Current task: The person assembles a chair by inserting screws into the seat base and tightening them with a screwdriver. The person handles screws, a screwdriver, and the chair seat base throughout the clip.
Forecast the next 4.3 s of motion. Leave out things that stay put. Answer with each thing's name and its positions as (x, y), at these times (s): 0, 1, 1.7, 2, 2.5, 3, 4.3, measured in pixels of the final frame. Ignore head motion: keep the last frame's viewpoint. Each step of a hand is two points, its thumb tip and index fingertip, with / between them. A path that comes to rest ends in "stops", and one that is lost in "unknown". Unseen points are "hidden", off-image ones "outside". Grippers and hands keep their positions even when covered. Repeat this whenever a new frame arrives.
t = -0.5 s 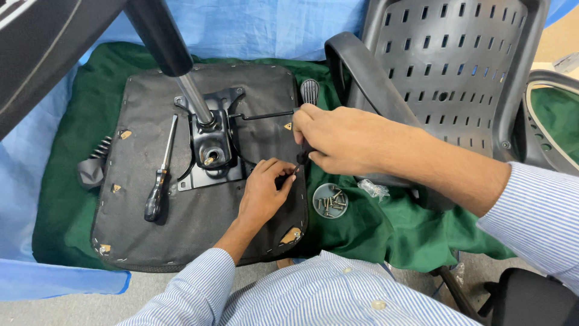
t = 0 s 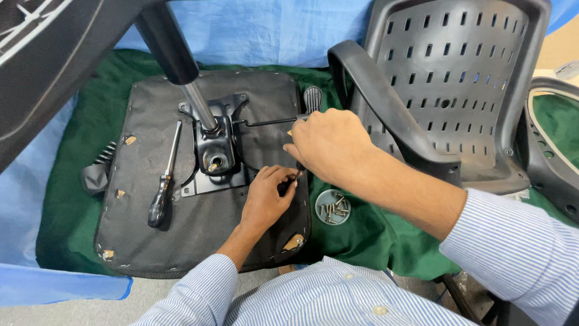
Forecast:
black-handled screwdriver: (299, 168) (293, 166) (272, 191) (271, 191) (274, 191) (276, 198) (276, 198)
wheeled chair base with gas lift and tilt mechanism: (184, 77) (184, 77) (184, 77) (184, 77) (184, 77) (184, 77) (167, 84)
left hand: (295, 183)/(297, 173) (292, 159)/(296, 154) (279, 189)/(276, 187) (281, 189)/(277, 187) (281, 190)/(279, 185) (291, 149)/(287, 123) (261, 171)/(235, 161)
right hand: (288, 151)/(313, 143) (348, 199)/(341, 194) (345, 210)/(338, 196) (342, 215)/(330, 212) (335, 214)/(331, 206) (334, 210)/(329, 202) (337, 174)/(334, 167)

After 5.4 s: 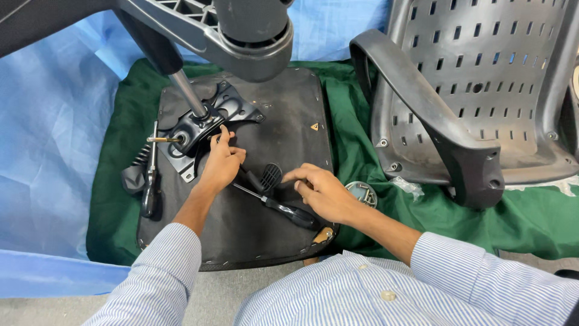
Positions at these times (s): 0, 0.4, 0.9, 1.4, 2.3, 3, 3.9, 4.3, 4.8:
black-handled screwdriver: (276, 206) (270, 200) (311, 164) (282, 118) stops
wheeled chair base with gas lift and tilt mechanism: (170, 66) (169, 65) (172, 82) (142, 80) stops
small metal screw: hidden hidden hidden hidden (322, 166) (325, 153) (316, 136) stops
left hand: (240, 155)/(222, 125) (239, 158)/(216, 132) (213, 174)/(212, 149) (194, 170)/(170, 146) (301, 152)/(307, 127) (302, 155)/(307, 127) (310, 146)/(311, 129) stops
right hand: (297, 185)/(286, 183) (278, 212)/(287, 194) (310, 175)/(321, 173) (314, 167)/(299, 175) (333, 160)/(326, 160) (331, 152)/(326, 145) (323, 133)/(318, 132) (323, 133)/(317, 130) (319, 128)/(315, 126)

